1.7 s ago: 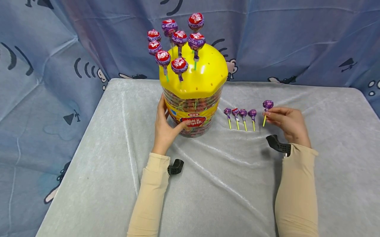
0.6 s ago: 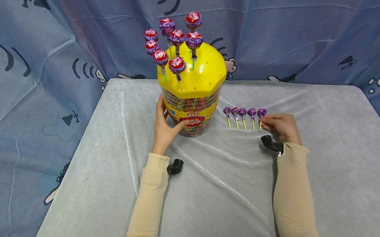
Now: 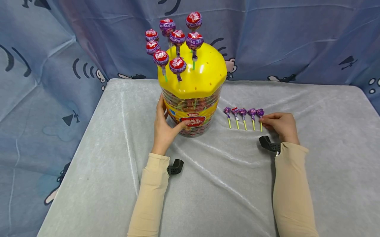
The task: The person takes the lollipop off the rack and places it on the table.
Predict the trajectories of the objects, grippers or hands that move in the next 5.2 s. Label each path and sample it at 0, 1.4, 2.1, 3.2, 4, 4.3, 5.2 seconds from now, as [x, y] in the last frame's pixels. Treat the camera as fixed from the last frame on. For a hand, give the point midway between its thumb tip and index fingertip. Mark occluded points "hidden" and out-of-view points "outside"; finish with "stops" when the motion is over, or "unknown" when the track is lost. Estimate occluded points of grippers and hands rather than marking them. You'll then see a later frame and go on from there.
purple lollipop with green stick: [195, 46] [195, 46] [195, 46] [194, 45] [207, 36] [216, 36] [244, 64]
right hand: [266, 118] [251, 91] [218, 73] [200, 58] [207, 49] [213, 50] [241, 76]

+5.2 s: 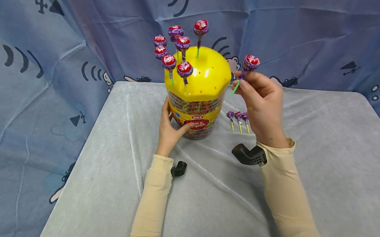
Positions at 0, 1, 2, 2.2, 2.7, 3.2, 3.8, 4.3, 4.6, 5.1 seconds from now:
purple lollipop with green stick: [248, 68] [272, 88] [281, 97] [281, 98] [281, 103] [277, 113] [273, 118] stops
right hand: [245, 81] [270, 98] [282, 103] [282, 104] [282, 110] [281, 120] [278, 122] stops

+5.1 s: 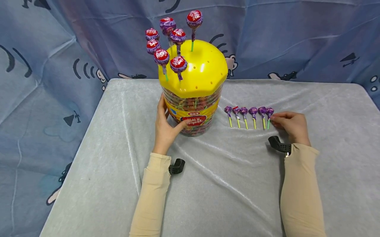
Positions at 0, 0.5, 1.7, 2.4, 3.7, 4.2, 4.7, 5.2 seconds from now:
purple lollipop with green stick: [194, 25] [194, 25] [194, 25] [192, 24] [219, 19] [220, 14] [245, 41] [264, 69]
right hand: [276, 117] [278, 105] [229, 53] [200, 36] [209, 28] [216, 30] [237, 52] [261, 78]

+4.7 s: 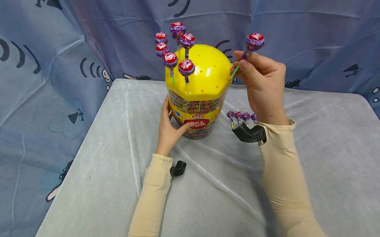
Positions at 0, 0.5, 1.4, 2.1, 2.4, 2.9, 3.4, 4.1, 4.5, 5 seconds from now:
purple lollipop with green stick: [251, 47] [268, 76] [283, 100] [284, 109] [284, 115] [283, 120] [280, 122] stops
right hand: [244, 58] [265, 85] [281, 106] [283, 115] [285, 121] [286, 125] [286, 126] [287, 124] [290, 123] [291, 109]

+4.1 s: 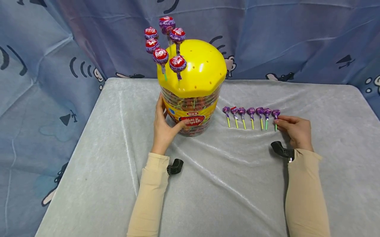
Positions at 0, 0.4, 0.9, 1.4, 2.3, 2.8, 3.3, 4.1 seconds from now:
purple lollipop with yellow stick: [178, 68] [178, 68] [178, 68] [178, 68] [178, 68] [178, 68] [179, 66] [184, 62]
right hand: [282, 118] [286, 117] [286, 103] [270, 86] [217, 83] [193, 72] [186, 65] [190, 61]

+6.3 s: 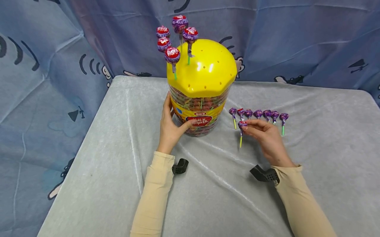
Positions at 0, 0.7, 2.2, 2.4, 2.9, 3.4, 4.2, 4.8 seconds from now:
purple lollipop with yellow stick: [242, 128] [239, 135] [238, 136] [238, 136] [238, 136] [238, 136] hidden hidden
right hand: [249, 124] [244, 131] [250, 122] [249, 119] [244, 99] [234, 81] [197, 45] [194, 38]

